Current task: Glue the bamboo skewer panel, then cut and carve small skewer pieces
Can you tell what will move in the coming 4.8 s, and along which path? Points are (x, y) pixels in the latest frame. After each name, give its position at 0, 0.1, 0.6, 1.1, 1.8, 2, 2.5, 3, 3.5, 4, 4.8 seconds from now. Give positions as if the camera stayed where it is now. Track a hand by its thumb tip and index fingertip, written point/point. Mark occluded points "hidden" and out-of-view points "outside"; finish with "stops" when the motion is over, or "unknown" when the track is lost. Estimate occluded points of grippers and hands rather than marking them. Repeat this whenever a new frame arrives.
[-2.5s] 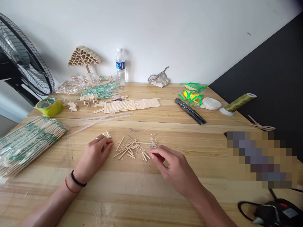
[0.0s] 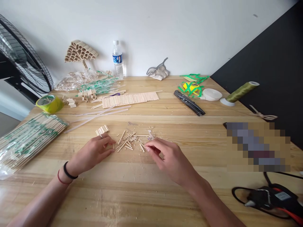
short bamboo skewer piece: (122, 137) (122, 137) (122, 137) (122, 137) (122, 137) (122, 137) (122, 137) (122, 137) (122, 135) (131, 131) (148, 129)
left hand: (113, 148)/(114, 146) (111, 147)/(112, 144) (113, 144)/(116, 140) (115, 145)/(120, 140) (116, 145)/(120, 143) (116, 146)/(120, 142) (118, 148)/(123, 140) (116, 146)/(121, 139) (115, 147)/(121, 137) (113, 146)/(120, 134) (113, 142)/(118, 141)
right hand: (150, 147)/(146, 151) (149, 147)/(146, 152) (150, 147)/(146, 151) (166, 132)/(162, 134) (165, 136)/(156, 124) (163, 139)/(151, 127) (159, 136)/(151, 131) (158, 136)/(151, 137) (125, 131)/(121, 132) (133, 127)/(130, 130) (156, 132)/(153, 135)

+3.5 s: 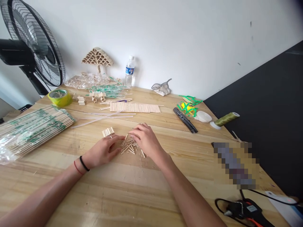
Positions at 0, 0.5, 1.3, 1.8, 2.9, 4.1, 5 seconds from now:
short bamboo skewer piece: (125, 139) (133, 136) (149, 137) (151, 140) (165, 151) (167, 159) (153, 163)
left hand: (121, 148)/(127, 139) (119, 147)/(126, 137) (120, 144)/(123, 143) (119, 142)/(123, 140) (122, 143)/(118, 150) (121, 142)/(117, 150) (121, 143)/(113, 151)
right hand: (131, 135)/(127, 135) (138, 133)/(136, 135) (158, 141)/(155, 143) (159, 145)/(156, 148) (169, 160)/(165, 162) (171, 168)/(168, 169) (161, 160)/(158, 164)

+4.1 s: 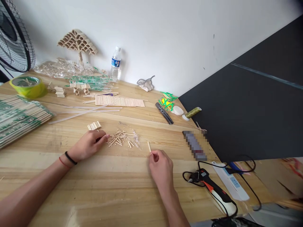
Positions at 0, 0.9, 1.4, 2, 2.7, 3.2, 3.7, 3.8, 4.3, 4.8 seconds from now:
short bamboo skewer piece: (150, 147) (138, 152) (154, 176) (146, 157) (141, 155) (155, 137) (165, 130) (160, 130) (161, 127) (158, 120)
left hand: (109, 135)/(105, 144) (109, 136)/(101, 144) (109, 136)/(100, 144) (109, 136)/(101, 144) (109, 136)/(101, 144) (109, 135)/(102, 144) (108, 135)/(104, 143) (109, 135)/(105, 143) (108, 135)/(105, 144) (106, 133)/(107, 138)
right hand: (153, 154)/(150, 155) (145, 149)/(143, 152) (163, 169)/(159, 174) (151, 152)/(149, 156) (148, 152)/(145, 156) (160, 141)/(158, 143) (168, 135)/(166, 135) (164, 135)/(162, 135) (164, 133)/(161, 133) (163, 124)/(159, 125)

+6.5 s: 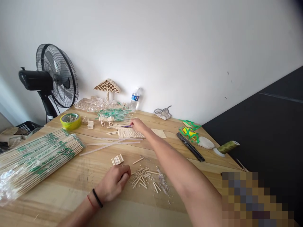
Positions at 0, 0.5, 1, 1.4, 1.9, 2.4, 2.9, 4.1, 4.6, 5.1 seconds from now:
purple thread snips: (127, 126) (149, 116) (141, 182) (148, 195) (165, 200) (210, 205) (206, 210) (210, 217) (213, 221) (215, 217)
left hand: (127, 172)/(128, 181) (121, 160)/(119, 159) (137, 173)/(127, 184) (146, 188)/(140, 199) (147, 193)/(138, 204) (144, 192)/(137, 204) (144, 192)/(133, 204) (146, 191)/(135, 205) (146, 190)/(136, 204) (145, 187)/(135, 200)
right hand: (129, 125)/(130, 125) (152, 116)/(153, 118) (145, 183)/(140, 184) (146, 185)/(141, 197) (179, 174)/(162, 174) (199, 166)/(201, 172) (193, 171)/(188, 171) (196, 173)/(191, 175) (197, 175)/(191, 175) (198, 174)/(193, 172)

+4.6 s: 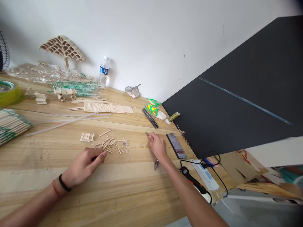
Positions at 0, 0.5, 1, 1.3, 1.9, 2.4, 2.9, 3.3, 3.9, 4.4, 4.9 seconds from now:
purple thread snips: (156, 162) (157, 159) (160, 134) (161, 134) (152, 144) (162, 146) (148, 133) (147, 134) (149, 134) (161, 150) (162, 150)
left hand: (107, 153)/(98, 166) (106, 151)/(99, 164) (106, 151)/(99, 163) (106, 151)/(99, 164) (106, 151)/(99, 163) (108, 151)/(100, 163) (108, 152)/(99, 164) (109, 152)/(99, 163) (111, 147)/(106, 156) (142, 128)/(147, 127) (143, 127)/(147, 130)
right hand: (151, 137)/(148, 139) (152, 136)/(149, 136) (159, 121)/(158, 124) (167, 121)/(165, 123) (150, 138)/(151, 140) (153, 132)/(149, 131) (151, 135)/(148, 132) (150, 136)/(147, 133) (152, 136)/(148, 133) (150, 133)/(147, 130) (151, 135)/(148, 130)

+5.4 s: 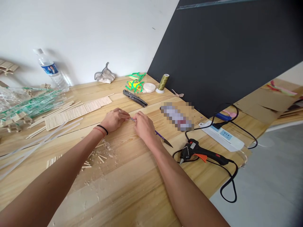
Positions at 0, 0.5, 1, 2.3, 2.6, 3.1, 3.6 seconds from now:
purple thread snips: (157, 134) (157, 137) (157, 141) (132, 122) (129, 125) (145, 118) (141, 122)
right hand: (137, 122)/(132, 119) (137, 123)/(131, 121) (136, 125)/(130, 123) (135, 124)/(131, 124) (132, 130)/(127, 128) (146, 120)/(143, 118) (144, 122)/(140, 122)

